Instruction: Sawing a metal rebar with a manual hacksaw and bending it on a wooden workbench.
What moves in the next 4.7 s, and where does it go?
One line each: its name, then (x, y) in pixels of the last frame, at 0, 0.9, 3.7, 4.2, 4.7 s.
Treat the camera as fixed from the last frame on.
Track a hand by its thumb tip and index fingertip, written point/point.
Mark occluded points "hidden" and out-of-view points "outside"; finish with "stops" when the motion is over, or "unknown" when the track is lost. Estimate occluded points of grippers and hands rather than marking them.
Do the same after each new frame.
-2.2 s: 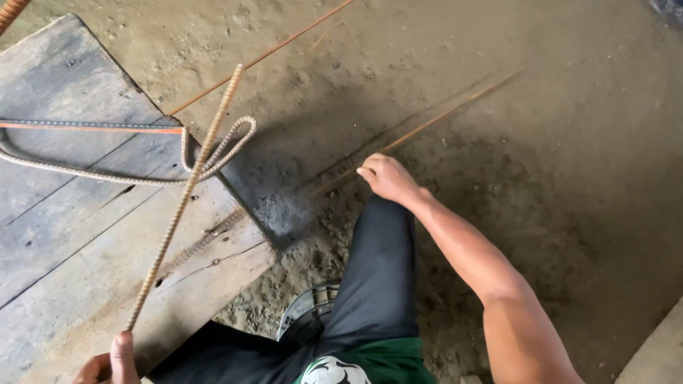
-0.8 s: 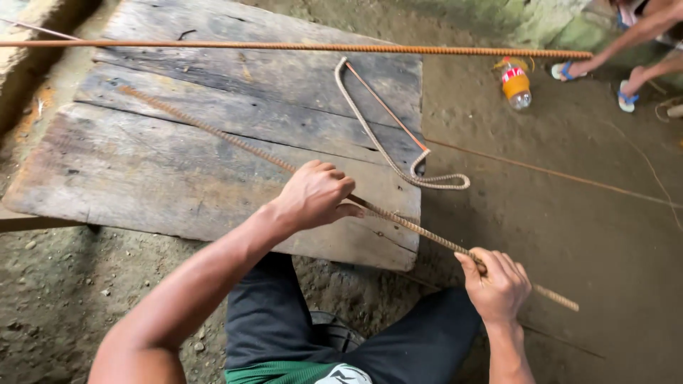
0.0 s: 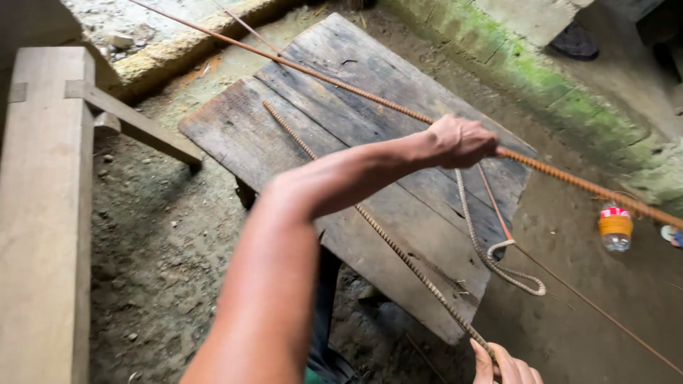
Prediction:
short brownish rebar piece: (379, 229) (381, 256) hidden (421, 222) (421, 222)
long rusty orange rebar: (395, 107) (372, 192) (351, 176) (344, 177) (341, 180)
left hand: (505, 154)/(478, 150) (454, 265)/(436, 241) (434, 244)/(404, 224) (422, 243)/(397, 226) (451, 224)/(415, 203)
right hand: (477, 340)/(491, 346) (468, 355)/(484, 357) unknown

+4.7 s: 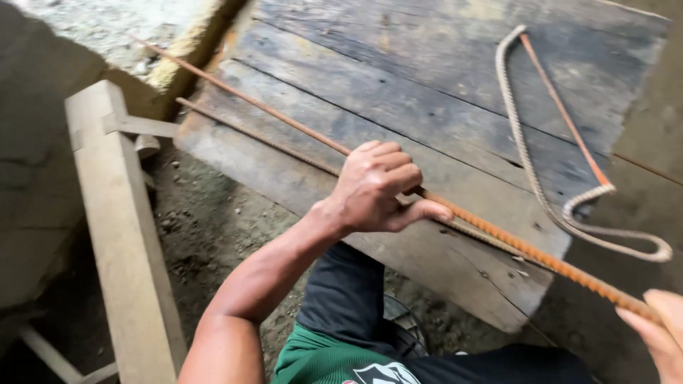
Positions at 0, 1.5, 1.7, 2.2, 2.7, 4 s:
short brownish rebar piece: (333, 172) (343, 164) (347, 172) (548, 315) (557, 297) (426, 241)
long rusty orange rebar: (347, 153) (442, 221) (438, 224) (438, 238) (447, 238) (378, 185)
left hand: (451, 216)/(401, 192) (584, 303)/(595, 266) (586, 307)/(602, 273) (535, 374)/(546, 292) (559, 333)/(515, 276) (592, 350)/(538, 288)
right hand: (642, 334)/(631, 310) (625, 270)/(611, 276) (665, 290)/(666, 286) outside outside outside

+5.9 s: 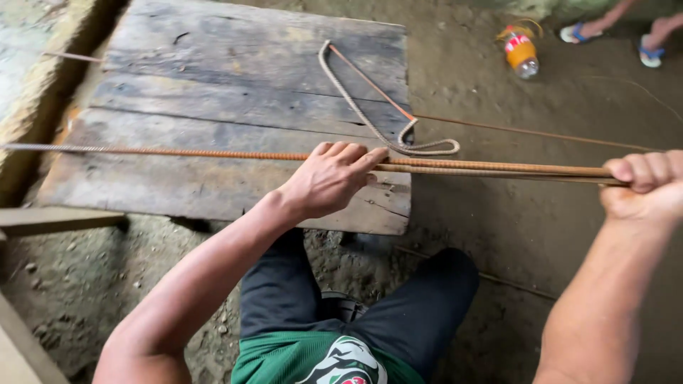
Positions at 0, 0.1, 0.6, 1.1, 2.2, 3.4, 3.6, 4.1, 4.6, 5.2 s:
short brownish rebar piece: (406, 170) (401, 175) (552, 203) (536, 210) (573, 210) (548, 213) (551, 214) (529, 212) (530, 212) (538, 215)
long rusty orange rebar: (299, 157) (300, 160) (357, 178) (442, 193) (364, 185) (366, 192) (368, 192) (368, 190) (381, 190) (396, 194)
left hand: (375, 182)/(387, 153) (370, 180)/(385, 159) (413, 183)/(418, 183) (445, 204)/(409, 200) (494, 202)/(469, 203) (465, 205)/(451, 205) (464, 206)/(451, 204) (390, 159)/(379, 141) (377, 183)/(368, 152) (394, 200)/(390, 185)
right hand: (682, 158)/(670, 185) (681, 157)/(658, 196) (634, 177)/(620, 210) (614, 195)/(586, 216) (550, 183)/(534, 210) (514, 187)/(504, 210) stops

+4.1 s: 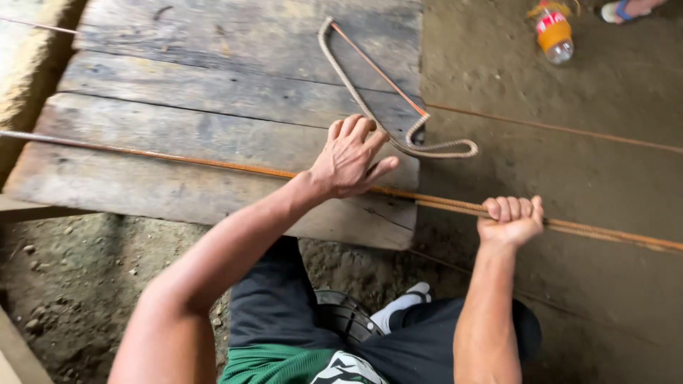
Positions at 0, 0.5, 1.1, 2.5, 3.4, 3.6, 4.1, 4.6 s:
short brownish rebar piece: (555, 227) (556, 228) (565, 233) (464, 263) (443, 258) (439, 260) (441, 202) (419, 206)
long rusty orange rebar: (374, 190) (387, 193) (404, 199) (432, 199) (429, 197) (428, 197) (422, 195) (423, 192)
left hand: (398, 165)/(387, 143) (382, 189)/(374, 153) (400, 207)/(397, 191) (413, 202)/(401, 198) (409, 201)/(397, 196) (406, 201)/(394, 197) (408, 199)/(396, 195) (411, 196)/(400, 192)
right hand: (538, 198)/(525, 222) (535, 199)/(521, 222) (537, 201)/(520, 223) (450, 248)/(438, 248) (346, 264)/(344, 276) (354, 252)/(346, 257) (346, 237)/(341, 246) (360, 243)/(355, 257)

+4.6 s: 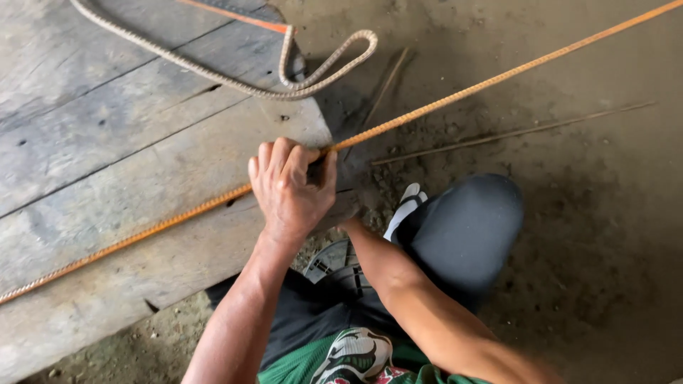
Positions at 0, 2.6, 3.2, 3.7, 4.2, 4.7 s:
long rusty orange rebar: (344, 144) (345, 155) (331, 159) stops
hacksaw with bent rebar frame: (229, 45) (393, 201) (356, 241) (354, 180) (390, 222) (340, 228)
left hand: (334, 156)/(316, 163) (335, 161)/(317, 171) (332, 162)/(314, 173) (326, 165)/(319, 166) (319, 168)/(316, 171) (329, 168)/(316, 173)
right hand: (337, 184)/(340, 200) (456, 282)/(453, 297) (427, 320)/(428, 326) (431, 268)/(435, 279) (453, 303)/(456, 322) (421, 273)/(418, 311)

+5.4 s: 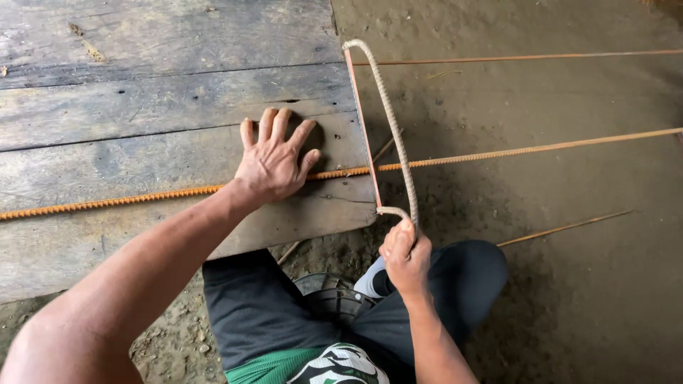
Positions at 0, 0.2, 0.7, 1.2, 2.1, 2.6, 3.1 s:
long rusty orange rebar: (336, 174) (337, 174) (345, 171) (343, 171) (322, 171) (315, 171) (323, 167)
hacksaw with bent rebar frame: (381, 137) (382, 160) (373, 125) (380, 166) (374, 125) (379, 124) (391, 165)
left hand: (316, 153)/(310, 124) (310, 151)/(308, 119) (312, 152)/(312, 118) (311, 151)/(311, 118) (302, 144)/(292, 117) (303, 142)/(293, 115) (300, 138)/(293, 110)
right hand: (401, 220)/(388, 252) (398, 254)/(399, 280) (385, 222)/(377, 208) (393, 262)/(387, 255) (385, 223)/(389, 243) (387, 214)/(394, 233) (414, 259)/(399, 250)

